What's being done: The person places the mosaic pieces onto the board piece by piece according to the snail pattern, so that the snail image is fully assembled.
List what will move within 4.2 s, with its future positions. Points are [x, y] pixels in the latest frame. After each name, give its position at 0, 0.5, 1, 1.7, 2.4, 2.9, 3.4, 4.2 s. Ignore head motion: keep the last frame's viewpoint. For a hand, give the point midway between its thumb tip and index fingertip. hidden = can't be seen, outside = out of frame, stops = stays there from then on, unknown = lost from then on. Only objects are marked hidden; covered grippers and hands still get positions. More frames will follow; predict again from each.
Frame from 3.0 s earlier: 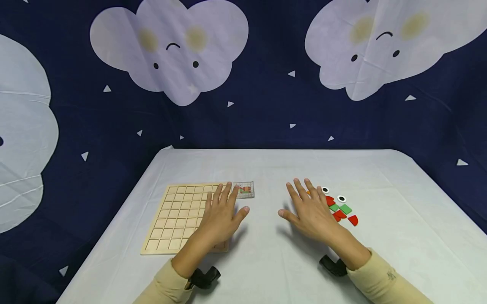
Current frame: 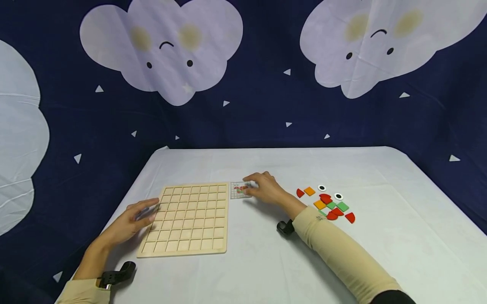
wooden grid board: [187, 218] [187, 218] [188, 218] [194, 219] [226, 219] [247, 219] [258, 218] [267, 217]
snail pattern card: [241, 190] [241, 190] [242, 191] [251, 192] [278, 193] [292, 193] [303, 194] [310, 193]
left hand: [157, 210] [155, 215] [155, 217] [162, 219] [192, 219] [213, 218] [223, 215] [233, 214]
right hand: [243, 186] [242, 188] [244, 191] [255, 193] [282, 194] [297, 194] [307, 193] [314, 193]

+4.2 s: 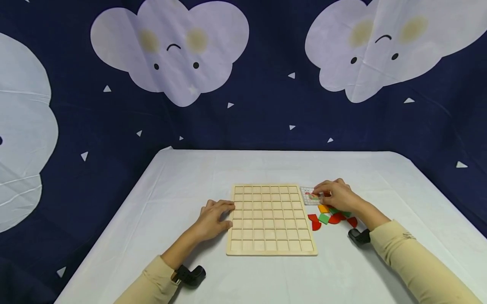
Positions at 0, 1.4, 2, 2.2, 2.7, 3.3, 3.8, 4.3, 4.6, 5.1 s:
red quarter-circle tile: [352, 222] [352, 222] [353, 221] [351, 222] [350, 221] [330, 213] [295, 203] [287, 202] stops
right hand: [317, 196] [351, 211] [355, 225] [351, 225] [350, 223] [329, 215] [295, 205] [287, 204] stops

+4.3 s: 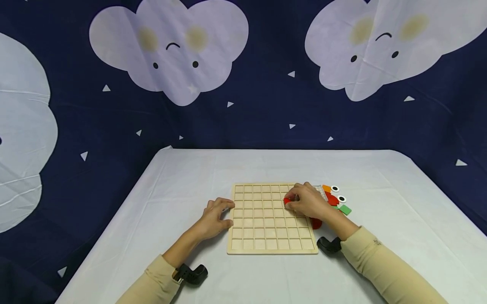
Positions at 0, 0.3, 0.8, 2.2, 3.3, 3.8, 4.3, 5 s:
red quarter-circle tile: [333, 203] [333, 203] [333, 203] [333, 203] [330, 208] [327, 209] [326, 207] [302, 207]
right hand: [287, 203] [286, 204] [285, 205] [336, 201] [337, 208] [328, 210] [324, 210] [301, 211]

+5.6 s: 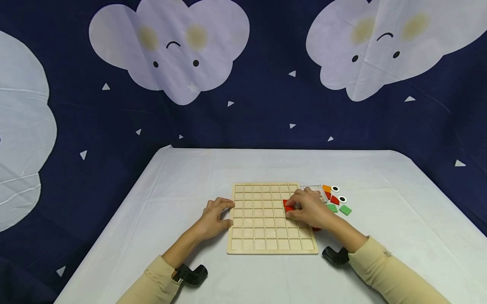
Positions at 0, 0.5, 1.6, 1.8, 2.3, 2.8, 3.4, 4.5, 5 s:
orange square tile: [327, 188] [327, 188] [327, 188] [327, 188] [331, 189] [334, 188] [334, 187] [280, 200] [279, 202]
right hand: [287, 212] [287, 213] [329, 187] [331, 187] [334, 187] [337, 189] [337, 188] [281, 201] [280, 204]

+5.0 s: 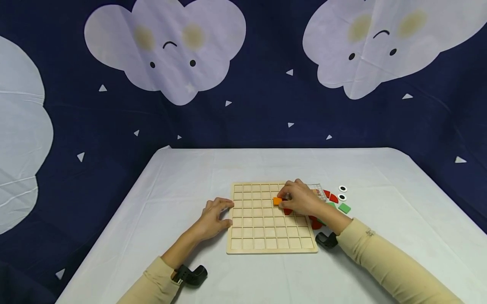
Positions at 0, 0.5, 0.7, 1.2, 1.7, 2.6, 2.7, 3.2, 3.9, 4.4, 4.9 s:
orange square tile: [321, 206] [321, 206] [321, 206] [321, 206] [320, 205] [320, 206] [320, 206] [306, 203] [279, 208] stops
right hand: [279, 203] [277, 204] [280, 199] [312, 196] [319, 205] [321, 208] [320, 208] [306, 205] [277, 210] stops

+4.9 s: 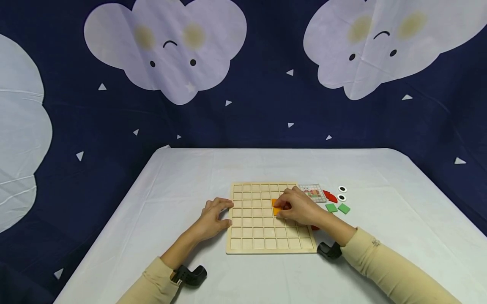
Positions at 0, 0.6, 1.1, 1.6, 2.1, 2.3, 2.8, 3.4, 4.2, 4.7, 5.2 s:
red quarter-circle tile: [333, 225] [333, 225] [333, 225] [333, 225] [331, 224] [330, 224] [330, 223] [332, 237] [329, 236] [323, 235] [326, 233]
right hand: [276, 212] [303, 201] [327, 213] [340, 229] [337, 228] [335, 226] [329, 227] [332, 241] [334, 244] [320, 240] [330, 237]

